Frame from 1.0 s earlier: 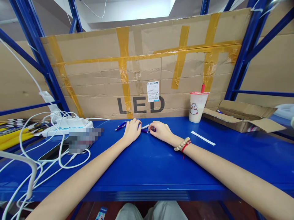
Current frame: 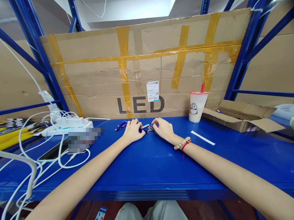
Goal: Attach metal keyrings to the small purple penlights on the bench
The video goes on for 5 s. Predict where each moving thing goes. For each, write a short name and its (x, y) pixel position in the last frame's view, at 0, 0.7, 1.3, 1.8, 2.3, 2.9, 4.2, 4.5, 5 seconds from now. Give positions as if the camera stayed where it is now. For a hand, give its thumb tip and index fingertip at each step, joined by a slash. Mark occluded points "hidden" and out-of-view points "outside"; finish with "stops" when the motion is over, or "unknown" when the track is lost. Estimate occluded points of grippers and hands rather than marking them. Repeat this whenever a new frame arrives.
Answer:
small purple penlight: (123, 126) (126, 125) (128, 124) (133, 125) (133, 124) (138, 123) (145, 126) (145, 126) (144, 124)
left hand: (143, 130)/(141, 130) (133, 121)/(133, 123) (129, 126)/(126, 125) (131, 125)/(133, 125) (132, 121)/(136, 121) (140, 123)/(141, 122) (144, 126)/(147, 125) (145, 127)/(148, 124) (144, 126)/(146, 122)
right hand: (155, 125)/(153, 124) (154, 128)/(152, 127) (154, 127)/(152, 127) (154, 127)/(152, 127) (154, 128)/(152, 127) (153, 129)/(151, 127) (147, 128)/(147, 130) (148, 125)/(148, 128) (150, 123)/(149, 127)

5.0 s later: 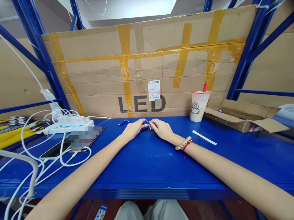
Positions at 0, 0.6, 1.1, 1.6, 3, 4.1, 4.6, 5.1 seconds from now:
left hand: (145, 125)/(147, 121) (147, 128)/(145, 125) (147, 128)/(143, 127) (147, 129)/(144, 127) (145, 125)/(142, 125) (146, 126)/(142, 127) stops
right hand: (151, 122)/(150, 126) (149, 128)/(147, 126) stops

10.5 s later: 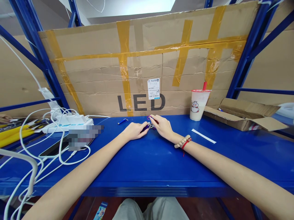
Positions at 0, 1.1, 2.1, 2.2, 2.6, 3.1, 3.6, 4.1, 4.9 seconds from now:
right hand: (151, 118)/(149, 119) (155, 122)/(157, 125) (147, 120)/(148, 125) unknown

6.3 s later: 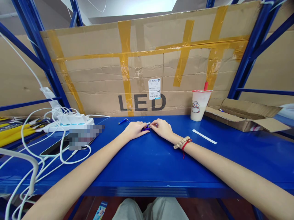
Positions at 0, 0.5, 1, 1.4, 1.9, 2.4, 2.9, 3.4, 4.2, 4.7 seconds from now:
small purple penlight: (123, 122) (123, 122) (123, 122) hidden hidden hidden (133, 120) (135, 122) (136, 118) (146, 121)
left hand: (150, 131)/(145, 129) (150, 131)/(146, 128) (138, 119)/(135, 117) (135, 121)/(127, 120) (134, 121)/(126, 120) (131, 122)/(125, 121) (134, 123)/(132, 123) (130, 124)/(135, 120) (137, 120)/(137, 119) (146, 124)/(147, 120)
right hand: (151, 125)/(151, 127) (151, 124)/(151, 126) (152, 124)/(151, 126) (151, 125)/(151, 126) (151, 125)/(151, 126) (152, 125)/(151, 126) (151, 124)/(151, 126) (151, 124)/(151, 127) (151, 125)/(150, 127) (147, 126)/(146, 121)

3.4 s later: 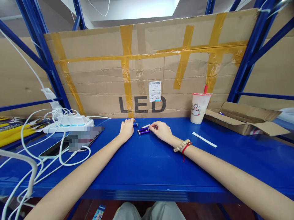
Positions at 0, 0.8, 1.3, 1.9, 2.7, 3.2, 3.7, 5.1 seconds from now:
small purple penlight: (135, 124) (136, 120) (146, 124) (146, 123) (146, 124) stops
left hand: (130, 125)/(135, 122) (137, 121)/(137, 121) (146, 126)/(147, 122) (144, 124)/(145, 121) (146, 126)/(144, 123) (146, 125)/(145, 123) (144, 125)/(147, 121) (146, 128)/(147, 123)
right hand: (151, 126)/(151, 129) (151, 127)/(150, 129) (147, 128)/(146, 123) (150, 121)/(150, 127) (152, 122)/(149, 121) (146, 129)/(144, 124) (145, 127)/(145, 126) (148, 126)/(145, 124)

